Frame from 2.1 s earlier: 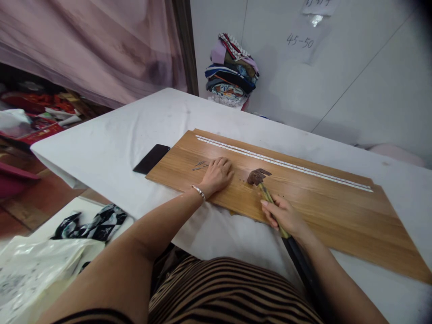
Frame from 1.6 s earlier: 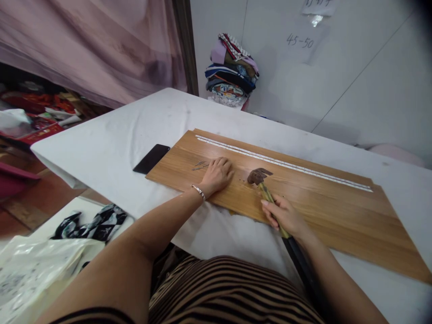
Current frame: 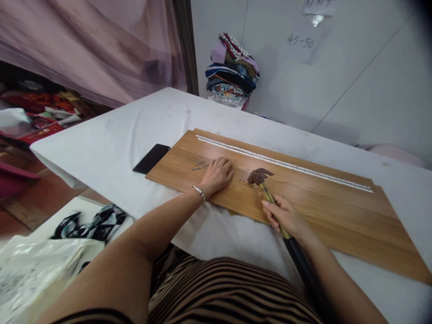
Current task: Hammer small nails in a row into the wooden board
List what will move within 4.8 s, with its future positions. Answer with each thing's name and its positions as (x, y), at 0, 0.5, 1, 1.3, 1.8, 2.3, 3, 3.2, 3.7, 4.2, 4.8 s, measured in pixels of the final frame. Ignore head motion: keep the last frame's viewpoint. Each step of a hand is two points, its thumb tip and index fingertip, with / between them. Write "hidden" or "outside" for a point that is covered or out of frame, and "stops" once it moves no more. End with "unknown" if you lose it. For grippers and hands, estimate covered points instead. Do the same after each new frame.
claw hammer with yellow and black handle: (286, 235) (286, 235) (285, 236) (283, 236) (280, 238) (281, 237) (210, 207) (201, 213) (208, 215) stops
left hand: (233, 171)/(232, 169) (233, 171)/(232, 169) (231, 171)/(231, 169) (231, 170)/(231, 168) (232, 170)/(231, 168) (233, 169)/(233, 175) (243, 161)/(243, 172) (240, 172)/(240, 184) (244, 176)/(243, 187) stops
right hand: (260, 202)/(259, 200) (260, 202)/(259, 200) (258, 201)/(267, 208) (256, 201)/(266, 208) (255, 202)/(264, 210) (264, 194)/(266, 199) (230, 224)/(221, 220) (233, 226)/(230, 232) (284, 196)/(278, 193) (305, 192)/(299, 191) (305, 192)/(299, 190)

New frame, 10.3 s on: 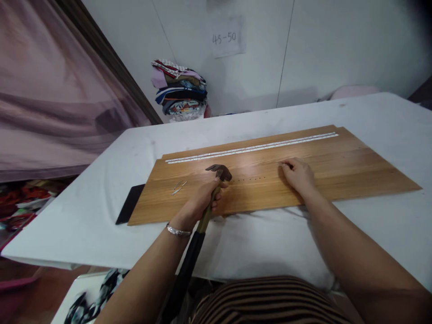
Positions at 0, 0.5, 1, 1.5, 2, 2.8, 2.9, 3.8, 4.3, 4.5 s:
claw hammer with yellow and black handle: (201, 229) (201, 229) (201, 229) (200, 229) (200, 230) (201, 230) (200, 230) (242, 199) (281, 209) (286, 202)
left hand: (220, 176)/(226, 187) (219, 176)/(225, 186) (220, 176)/(226, 186) (220, 175)/(225, 186) (218, 176)/(225, 186) (220, 177)/(226, 187) (220, 176)/(225, 187) (217, 144)/(226, 154) (234, 181)/(236, 183) (192, 184)/(194, 183)
right hand: (284, 165)/(279, 165) (284, 164)/(279, 165) (284, 165)/(278, 164) (284, 164)/(279, 165) (284, 164)/(279, 164) (284, 165)/(279, 164) (284, 164)/(278, 164) (249, 192)/(240, 190) (261, 178)/(268, 185) (270, 171)/(269, 173)

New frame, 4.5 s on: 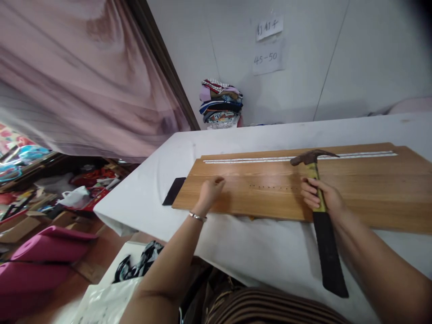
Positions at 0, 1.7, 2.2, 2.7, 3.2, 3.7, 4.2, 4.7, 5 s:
claw hammer with yellow and black handle: (321, 215) (316, 206) (316, 207) (316, 208) (316, 207) (316, 208) (317, 208) (317, 210) (317, 214)
small metal nail: hidden hidden hidden hidden hidden (238, 183) (258, 182) (260, 183) (262, 183)
right hand: (305, 181)/(303, 183) (305, 178)/(310, 176) (305, 178)/(309, 176) (305, 178)/(308, 175) (305, 178)/(308, 175) (305, 177)/(308, 176) (303, 177)/(307, 176) (298, 179)/(290, 178) (294, 181)/(285, 180)

